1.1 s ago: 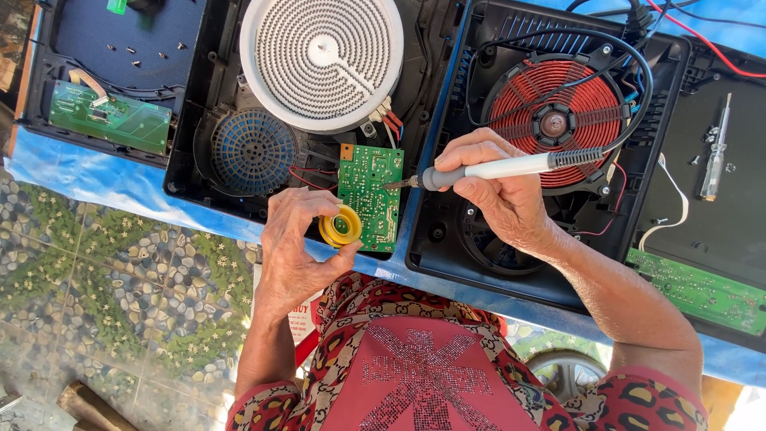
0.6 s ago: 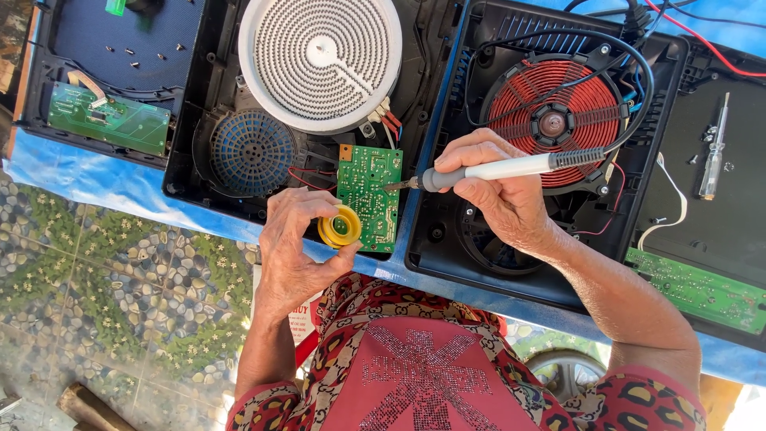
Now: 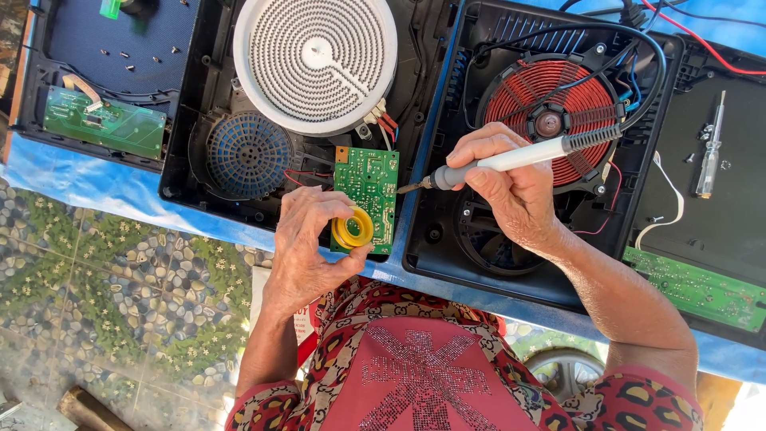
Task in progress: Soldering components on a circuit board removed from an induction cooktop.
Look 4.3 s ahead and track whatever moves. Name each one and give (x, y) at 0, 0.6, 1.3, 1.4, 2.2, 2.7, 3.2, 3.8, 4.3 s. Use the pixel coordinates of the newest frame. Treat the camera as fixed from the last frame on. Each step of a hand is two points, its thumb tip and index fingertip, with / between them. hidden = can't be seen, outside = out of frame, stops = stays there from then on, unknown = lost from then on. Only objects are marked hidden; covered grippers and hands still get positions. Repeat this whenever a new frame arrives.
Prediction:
white and grey soldering iron: (507, 160) (509, 161) (505, 160) (505, 160) (502, 161) (507, 156) (597, 112) (751, 74) (732, 79)
yellow solder wire spool: (352, 227) (353, 227) (349, 226) (348, 226) (346, 226) (353, 217) (293, 142) outside outside
left hand: (369, 234)/(353, 215) (369, 235)/(355, 215) (364, 233)/(350, 214) (365, 231)/(349, 213) (363, 232)/(347, 213) (367, 224)/(354, 206) (316, 162)/(271, 133) (454, 7)/outside outside
right hand: (472, 168)/(452, 162) (471, 168)/(452, 161) (468, 168)/(449, 162) (467, 169)/(448, 162) (467, 169)/(446, 159) (472, 162)/(451, 152) (589, 112)/(543, 133) (730, 96)/(725, 89) (742, 98)/(724, 104)

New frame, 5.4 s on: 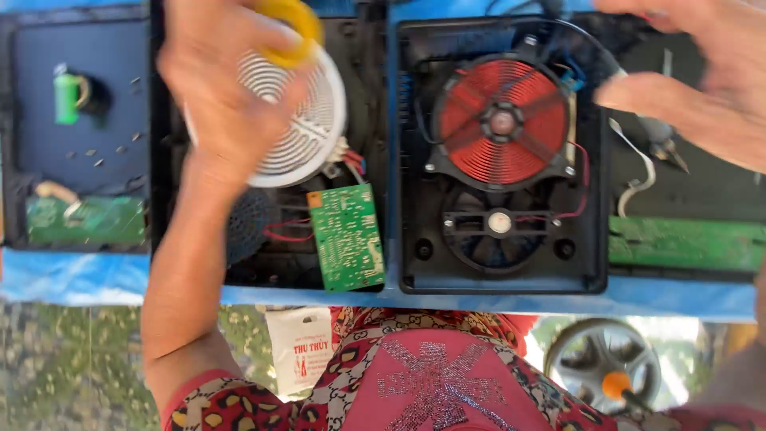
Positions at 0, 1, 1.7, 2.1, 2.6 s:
yellow solder wire spool: (285, 30) (108, 32) (88, 39) stops
green circuit board with orange corner: (346, 237) (346, 237) (343, 223) (318, 195) (337, 196)
left hand: (307, 55)/(282, 49) (114, 32)/(78, 11) (329, 260)/(314, 265) (269, 200)/(268, 205) (312, 163)/(308, 175)

